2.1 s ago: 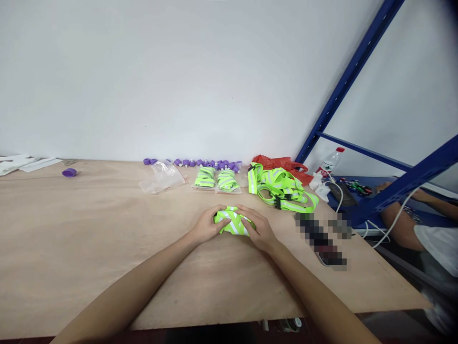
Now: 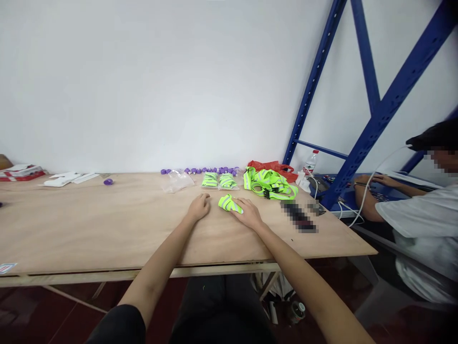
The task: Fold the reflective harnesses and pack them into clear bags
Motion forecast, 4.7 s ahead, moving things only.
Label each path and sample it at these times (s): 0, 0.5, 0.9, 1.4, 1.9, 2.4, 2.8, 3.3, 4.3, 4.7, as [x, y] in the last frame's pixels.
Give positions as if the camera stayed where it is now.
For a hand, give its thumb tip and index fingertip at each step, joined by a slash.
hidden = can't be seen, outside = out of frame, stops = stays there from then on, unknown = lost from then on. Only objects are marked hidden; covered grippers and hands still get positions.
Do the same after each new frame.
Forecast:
folded neon reflective harness: [230, 204] [229, 203] [230, 201] [231, 199] [232, 198] [240, 193] [239, 194] [238, 195] [236, 203] [234, 198]
clear plastic zip bag: [177, 182] [177, 182] [183, 178] [183, 180] [197, 185] [216, 192] [213, 190] [215, 191] [224, 197] [222, 194]
left hand: [209, 203]/[210, 198] [187, 193]/[189, 184] [185, 187]/[184, 181] [188, 188]/[180, 175] unknown
right hand: [232, 211]/[231, 198] [232, 208]/[230, 197] [231, 207]/[229, 195] [233, 205]/[231, 193] [233, 204]/[232, 192] [240, 194]/[239, 188] [239, 198]/[238, 189] [238, 200]/[237, 190] [234, 209]/[233, 198] [238, 206]/[239, 192]

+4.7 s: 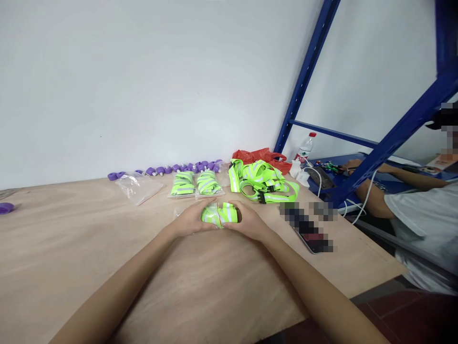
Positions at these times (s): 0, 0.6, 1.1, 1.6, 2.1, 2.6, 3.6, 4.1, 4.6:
folded neon reflective harness: [219, 214] [215, 217] [211, 221] [210, 222] [207, 222] [200, 225] [218, 244] [221, 233] [231, 235]
clear plastic zip bag: [199, 214] [198, 217] [197, 219] [197, 221] [198, 221] [195, 225] [215, 246] [219, 234] [232, 240]
left hand: [220, 229]/[218, 197] [220, 235]/[221, 198] [217, 238]/[220, 201] [217, 241]/[221, 203] [214, 237]/[215, 214] [216, 226]/[215, 203] [218, 207]/[223, 209] [213, 210]/[213, 205] [218, 214]/[215, 212]
right hand: [225, 226]/[225, 203] [222, 227]/[223, 207] [221, 227]/[217, 213] [218, 228]/[215, 218] [220, 227]/[217, 232] [219, 225]/[218, 229] [221, 218]/[219, 212] [229, 211]/[231, 207] [231, 211]/[232, 208]

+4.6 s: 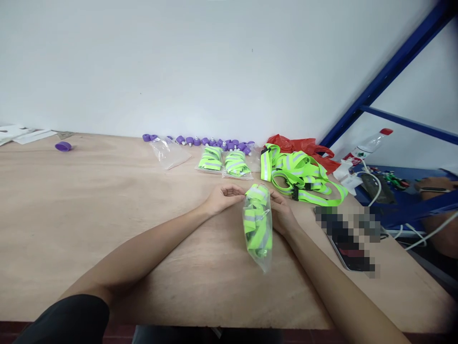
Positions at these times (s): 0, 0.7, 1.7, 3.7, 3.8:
folded neon reflective harness: [258, 222] [257, 223] [255, 220] [279, 230] [277, 230]
clear plastic zip bag: [258, 227] [258, 229] [255, 224] [282, 233] [279, 232]
left hand: [248, 198]/[244, 195] [249, 193]/[246, 195] [255, 202]/[247, 195] [248, 204]/[247, 201] [250, 207]/[249, 206]

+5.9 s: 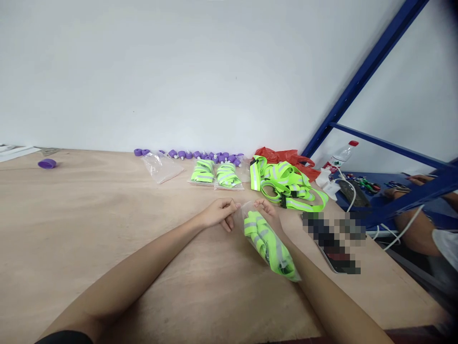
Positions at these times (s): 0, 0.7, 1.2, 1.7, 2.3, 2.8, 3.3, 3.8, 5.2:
folded neon reflective harness: [268, 244] [251, 249] [250, 243] [247, 241] [249, 237] [247, 233] [245, 232] [245, 231] [241, 228]
clear plastic zip bag: [267, 242] [252, 247] [249, 241] [248, 239] [249, 235] [246, 231] [244, 230] [244, 229] [240, 226]
left hand: [243, 203]/[234, 214] [245, 206]/[242, 216] [241, 206]/[232, 204] [239, 204]/[231, 199] [239, 201]/[234, 206] [236, 199]/[229, 203] [235, 197]/[229, 202] [233, 196]/[227, 202] [231, 194]/[226, 200]
right hand: [252, 200]/[253, 206] [249, 204]/[250, 208] [253, 200]/[254, 209] [253, 201]/[259, 214] [258, 200]/[261, 210] [260, 198]/[261, 208] [259, 201]/[259, 207] stops

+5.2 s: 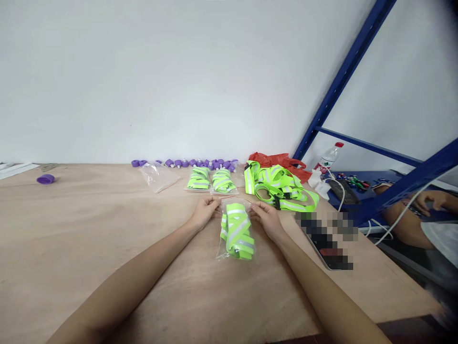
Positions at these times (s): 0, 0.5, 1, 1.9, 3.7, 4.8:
folded neon reflective harness: [237, 231] [238, 233] [236, 234] [236, 236] [238, 243] [239, 244]
clear plastic zip bag: [235, 229] [237, 231] [236, 232] [235, 234] [238, 241] [238, 242]

